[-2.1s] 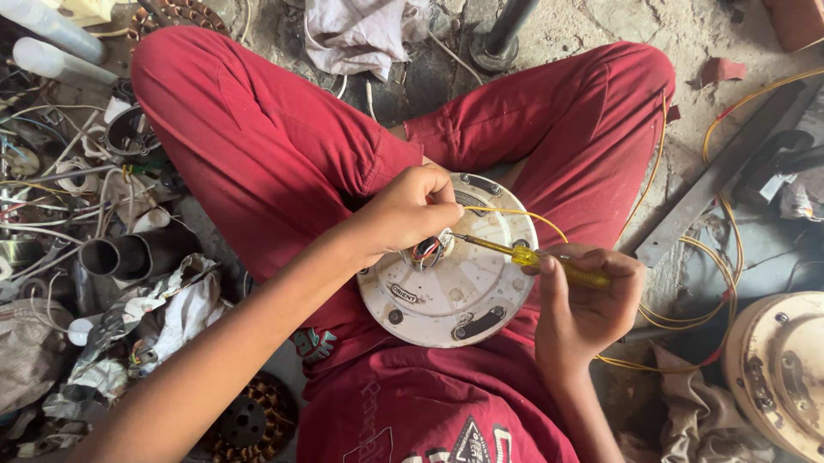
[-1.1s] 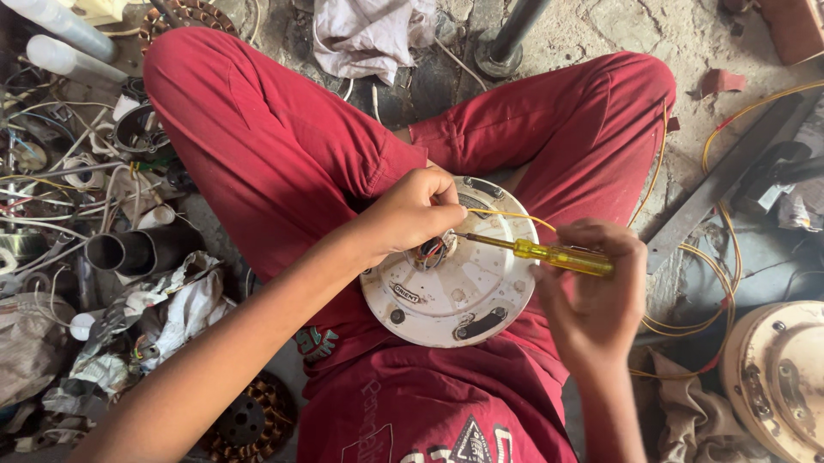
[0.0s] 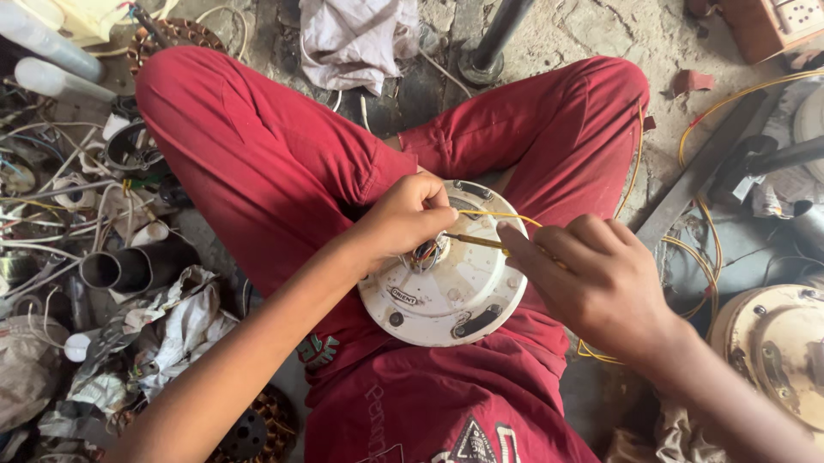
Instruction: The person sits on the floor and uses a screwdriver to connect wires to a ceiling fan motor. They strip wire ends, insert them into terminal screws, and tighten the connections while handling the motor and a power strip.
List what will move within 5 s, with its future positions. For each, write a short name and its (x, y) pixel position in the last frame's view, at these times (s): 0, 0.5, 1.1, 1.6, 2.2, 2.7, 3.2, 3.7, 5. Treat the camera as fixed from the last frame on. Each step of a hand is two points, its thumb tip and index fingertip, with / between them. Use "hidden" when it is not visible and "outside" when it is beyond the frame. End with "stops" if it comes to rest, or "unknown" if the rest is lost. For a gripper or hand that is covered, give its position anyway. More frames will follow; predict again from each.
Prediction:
yellow-handled screwdriver: (511, 250) (476, 247) (520, 263) (508, 274) (501, 285) (509, 284) (613, 233) (703, 154) (514, 266)
white Orient ceiling fan motor: (442, 266) (437, 269) (451, 278) (446, 277) (439, 275) (443, 276) (449, 287) (476, 293) (447, 266)
long yellow wire lead: (515, 216) (508, 220) (500, 222) (499, 222) (535, 234) (537, 229) (533, 234) (581, 257) (460, 271)
left hand: (452, 218)/(434, 224) (450, 220)/(435, 225) (460, 225)/(443, 231) (458, 226)/(444, 230) (457, 226)/(441, 234) (459, 220)/(454, 232) (458, 223)/(454, 231) (452, 237)/(422, 226) (426, 231)/(451, 198)
right hand: (524, 269)/(510, 228) (512, 276)/(473, 222) (518, 281)/(516, 216) (509, 288)/(518, 254) (498, 298)/(494, 274) (502, 295)/(500, 271) (624, 231)/(636, 204) (674, 171)/(727, 155) (484, 286)/(504, 241)

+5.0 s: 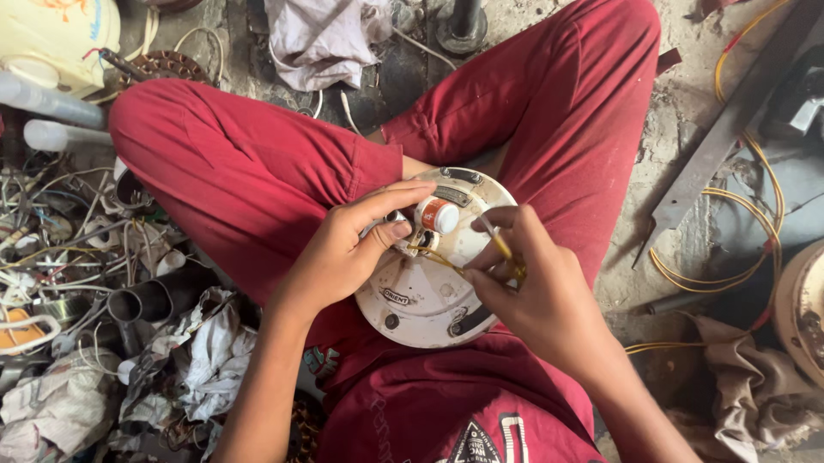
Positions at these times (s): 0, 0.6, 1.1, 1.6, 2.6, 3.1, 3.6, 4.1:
yellow-handled screwdriver: (505, 250) (495, 238) (488, 231) (497, 209) (510, 215) (524, 293) (505, 275) (492, 281)
long yellow wire lead: (448, 264) (449, 263) (444, 254) (462, 245) (499, 258) (515, 223) (515, 215) (520, 214)
left hand: (407, 228)/(428, 190) (411, 231)/(425, 192) (413, 231)/(421, 194) (441, 227)/(461, 187) (462, 247)/(465, 235) (452, 209)/(448, 218) stops
right hand: (476, 276)/(490, 225) (465, 269)/(477, 209) (465, 262)/(471, 198) (479, 239)/(483, 179) (489, 234)/(504, 180) (525, 317)/(516, 260) (500, 284)/(500, 261) (495, 284)/(492, 254)

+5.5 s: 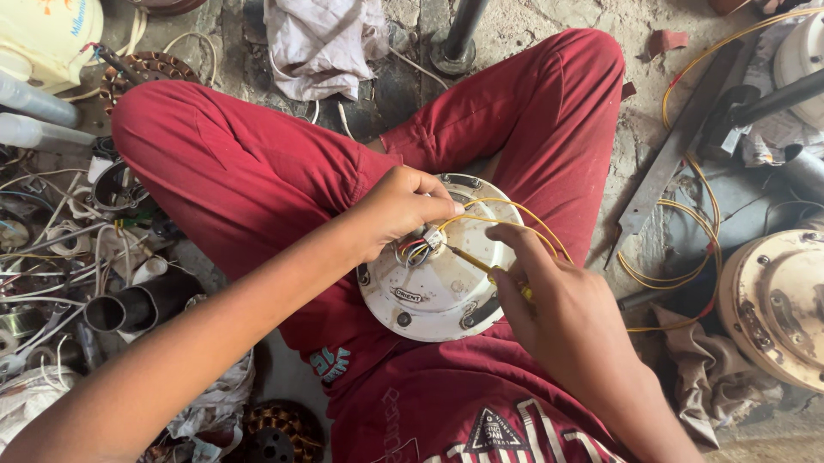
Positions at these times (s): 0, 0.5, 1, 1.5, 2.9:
yellow-handled screwdriver: (493, 274) (501, 281) (503, 283) (512, 278) (513, 272)
long yellow wire lead: (515, 216) (522, 218) (528, 213) (541, 212) (526, 219)
right hand: (497, 286)/(496, 235) (494, 293)/(495, 236) (494, 297)/(519, 254) (498, 293)/(527, 251) (507, 285)/(507, 259)

